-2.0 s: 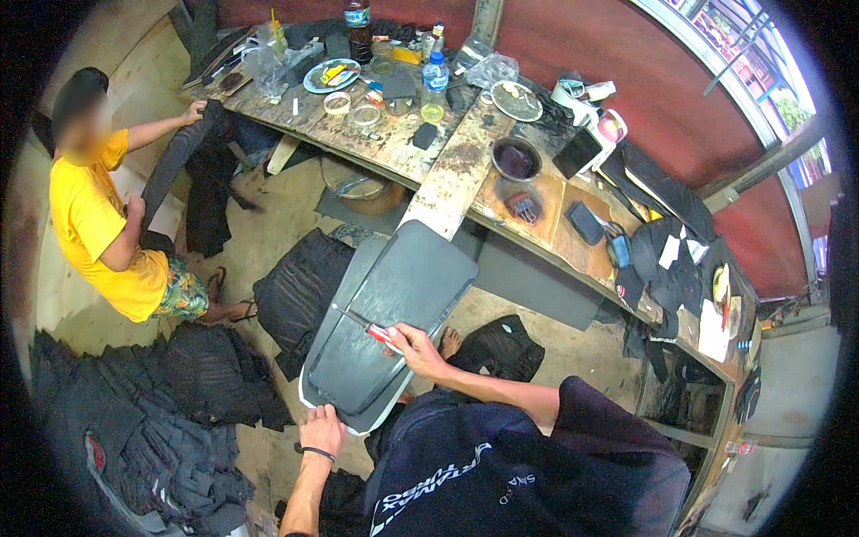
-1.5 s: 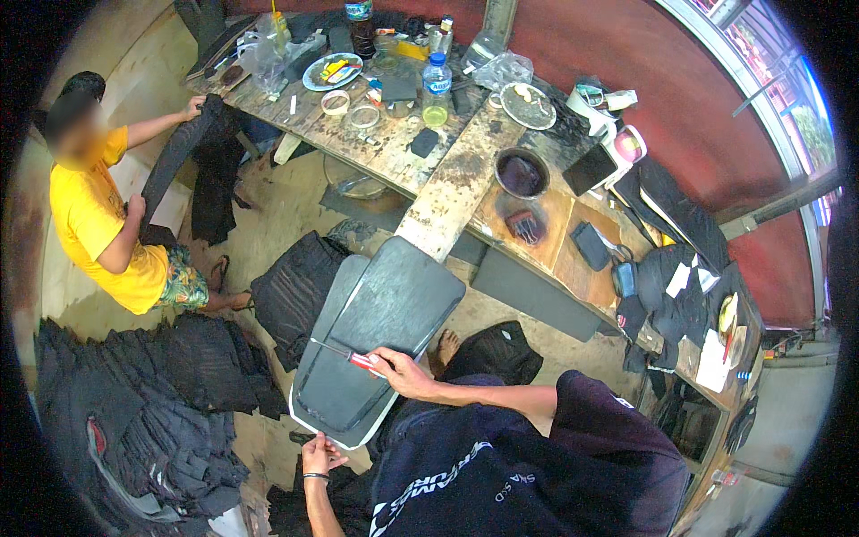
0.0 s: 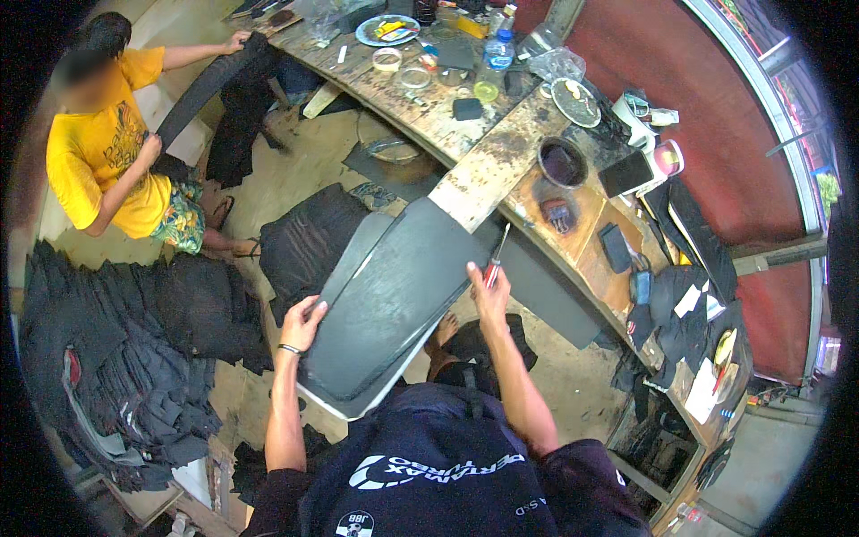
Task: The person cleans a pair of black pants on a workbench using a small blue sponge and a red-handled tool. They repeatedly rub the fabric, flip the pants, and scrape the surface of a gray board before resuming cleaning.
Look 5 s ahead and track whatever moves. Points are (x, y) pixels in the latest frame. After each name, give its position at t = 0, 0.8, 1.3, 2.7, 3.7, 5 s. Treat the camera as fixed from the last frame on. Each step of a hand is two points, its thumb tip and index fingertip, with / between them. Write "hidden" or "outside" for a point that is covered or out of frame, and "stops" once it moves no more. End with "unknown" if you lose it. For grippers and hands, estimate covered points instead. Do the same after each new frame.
red-handled screwdriver: (495, 262) (480, 313) (566, 437) (465, 284) (497, 260) (488, 145)
gray board with white edging: (369, 320) (309, 318) (533, 383) hidden hidden hidden
dark gray tapered board: (396, 295) (417, 304) (372, 325) (369, 322) (389, 299) (378, 303)
left hand: (324, 302)/(320, 299) (240, 344)/(239, 333) (424, 306)/(421, 281) (326, 321)/(320, 316) (351, 290)/(346, 279) (430, 265)/(410, 238)
right hand: (470, 267)/(481, 274) (458, 321)/(459, 316) (567, 424)/(565, 422) (443, 285)/(458, 280) (472, 261)/(488, 254) (486, 153)/(494, 150)

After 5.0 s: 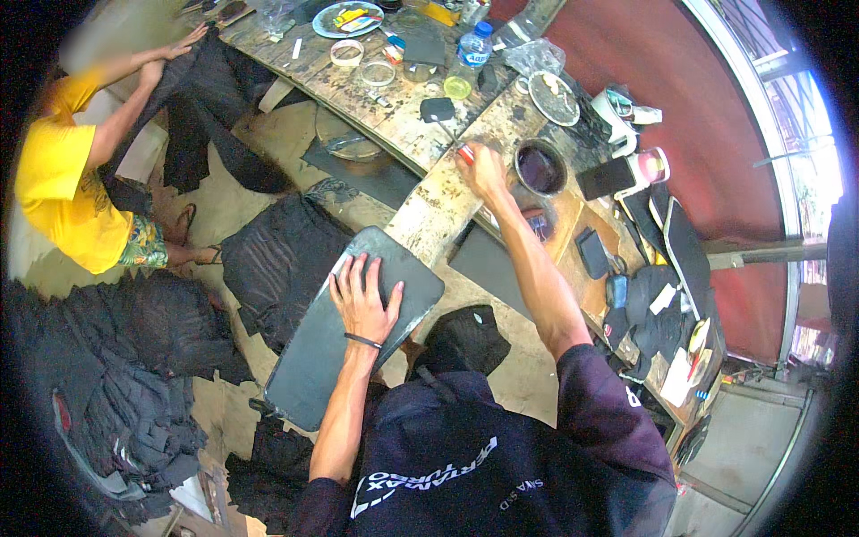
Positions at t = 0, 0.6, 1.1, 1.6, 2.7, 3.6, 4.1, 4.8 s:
red-handled screwdriver: (459, 148) (440, 151) (418, 236) (420, 233) (407, 262) (401, 253) (403, 252) (410, 249)
left hand: (402, 285)/(379, 259) (412, 280)/(390, 252) (408, 268)/(399, 256) stops
right hand: (457, 157)/(466, 153) (431, 168)/(435, 164) (408, 256)/(415, 256) (419, 252)/(430, 241) (420, 264)/(417, 248) (396, 260)/(402, 233) (411, 251)/(400, 229) (401, 244)/(417, 221)

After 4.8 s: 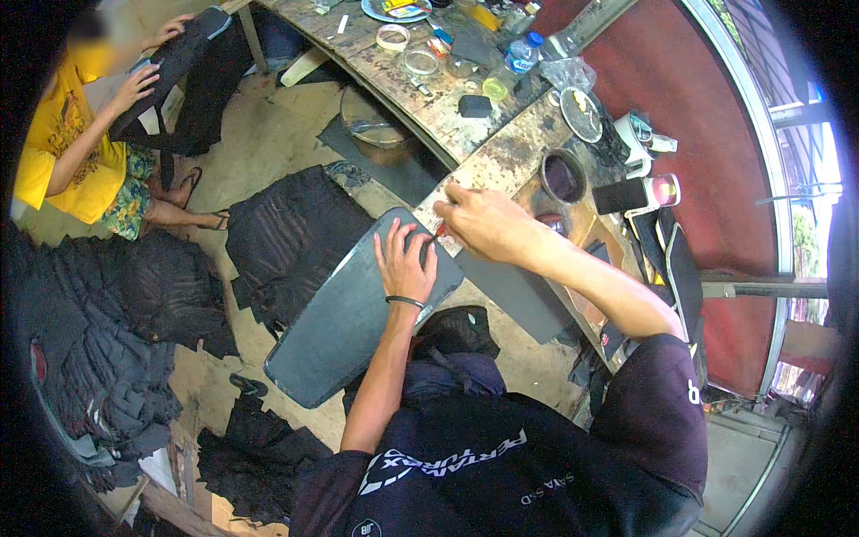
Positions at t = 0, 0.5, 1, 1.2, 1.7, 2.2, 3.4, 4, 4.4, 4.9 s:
red-handled screwdriver: (442, 232) (441, 234) (441, 235) (446, 230) (445, 240) (447, 238) (467, 129) (476, 121) (387, 252) (304, 343)
dark gray tapered board: (361, 307) (360, 307) (360, 306) (359, 308) (361, 307) (362, 307) (360, 305) (359, 304) (356, 315) (339, 332)
left hand: (431, 247)/(426, 241) (430, 248)/(427, 241) (432, 248)/(426, 240) (438, 247)/(419, 225) (440, 247)/(410, 214) (440, 246)/(409, 213) (433, 267)/(419, 236) (432, 290)/(416, 260) (306, 381)/(276, 379) (318, 377)/(279, 357)
right hand: (435, 225)/(452, 206) (445, 228)/(450, 214) (451, 222)/(452, 214) (453, 225)/(453, 212) (448, 236)/(458, 223) (457, 238)/(464, 229) (471, 140)/(477, 131) (477, 131)/(485, 130) (375, 268)/(377, 266) (303, 365)/(304, 362)

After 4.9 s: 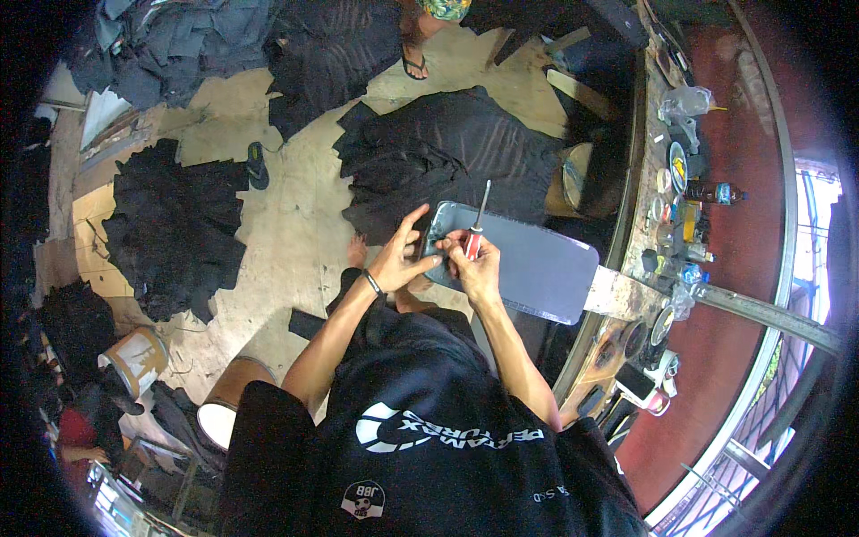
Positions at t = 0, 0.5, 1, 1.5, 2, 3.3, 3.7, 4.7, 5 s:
red-handled screwdriver: (475, 232) (479, 225) (476, 228) (463, 221) (479, 248) (443, 229) (435, 231) hidden hidden
left hand: (438, 260)/(426, 208) (440, 258)/(432, 207) (439, 255)/(433, 205) (440, 238)/(440, 230) (441, 238)/(439, 234) (440, 239)/(439, 233) (438, 240)/(440, 230) stops
right hand: (447, 240)/(447, 239) (448, 236)/(450, 236) (446, 238)/(447, 239) (442, 240)/(451, 235) (493, 265)/(486, 243) (457, 243)/(460, 226) (449, 241)/(451, 222) (447, 244)/(451, 224) (436, 247)/(437, 221)

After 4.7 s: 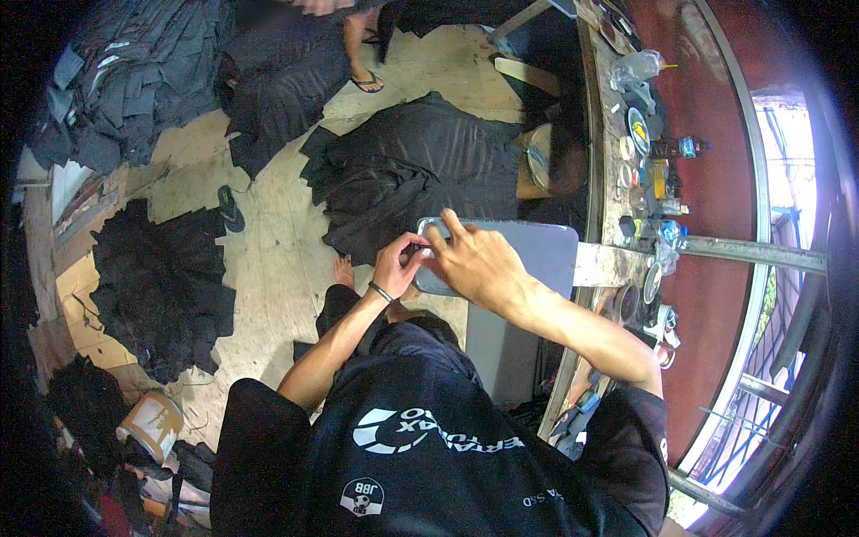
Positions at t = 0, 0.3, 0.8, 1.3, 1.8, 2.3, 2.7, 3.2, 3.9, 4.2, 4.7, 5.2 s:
red-handled screwdriver: hidden hidden (426, 250) (434, 246) (437, 248) (440, 247) (439, 248) (439, 250) (504, 246) (525, 264) (578, 303) (632, 239)
left hand: (424, 253)/(421, 242) (419, 254)/(422, 241) (429, 256)/(410, 219) (428, 260)/(411, 236) (433, 263)/(413, 268) (432, 259)/(412, 270) (432, 261)/(411, 269) (431, 261)/(414, 268) (426, 260)/(423, 251) (415, 255)/(408, 256) (476, 242)/(481, 215) (494, 237)/(493, 209)
right hand: (438, 258)/(438, 240) (428, 263)/(424, 238) (434, 249)/(444, 231) (450, 256)/(459, 244) (446, 256)/(457, 244) (442, 248)/(458, 239) (438, 251)/(455, 246) (448, 255)/(463, 248) (519, 257)/(529, 245) (523, 279)/(530, 270) (577, 298)/(574, 302) (622, 240)/(623, 248)

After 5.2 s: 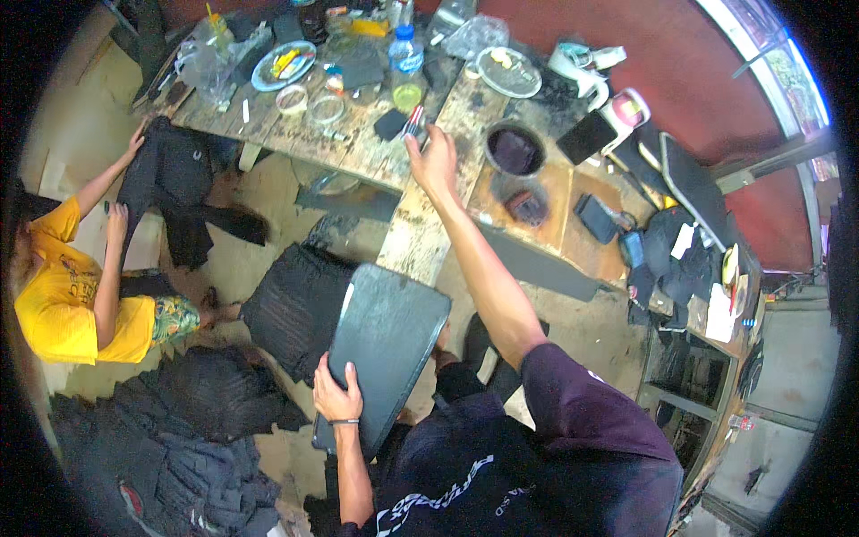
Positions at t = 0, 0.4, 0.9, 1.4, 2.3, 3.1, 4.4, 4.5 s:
black pants: (298, 306) (298, 306) (297, 315) (322, 421) (399, 365) (383, 317) stops
small dark blue sponge block: (597, 219) (597, 219) (597, 219) (597, 219) (597, 219) (591, 209) (369, 394) (369, 394)
left hand: (350, 364)/(324, 352) (329, 313)/(322, 297) (343, 407)/(345, 399) (336, 483)/(329, 475) (391, 398)/(400, 363) (429, 310)/(438, 264) (420, 306)/(430, 270) (419, 306)/(430, 271)
right hand: (409, 143)/(427, 135) (476, 377)/(485, 371) (396, 451)/(409, 437) (366, 486)/(360, 470) (389, 410)/(420, 397) (571, 202)/(604, 193) (534, 223)/(542, 224) (536, 218)/(539, 219)

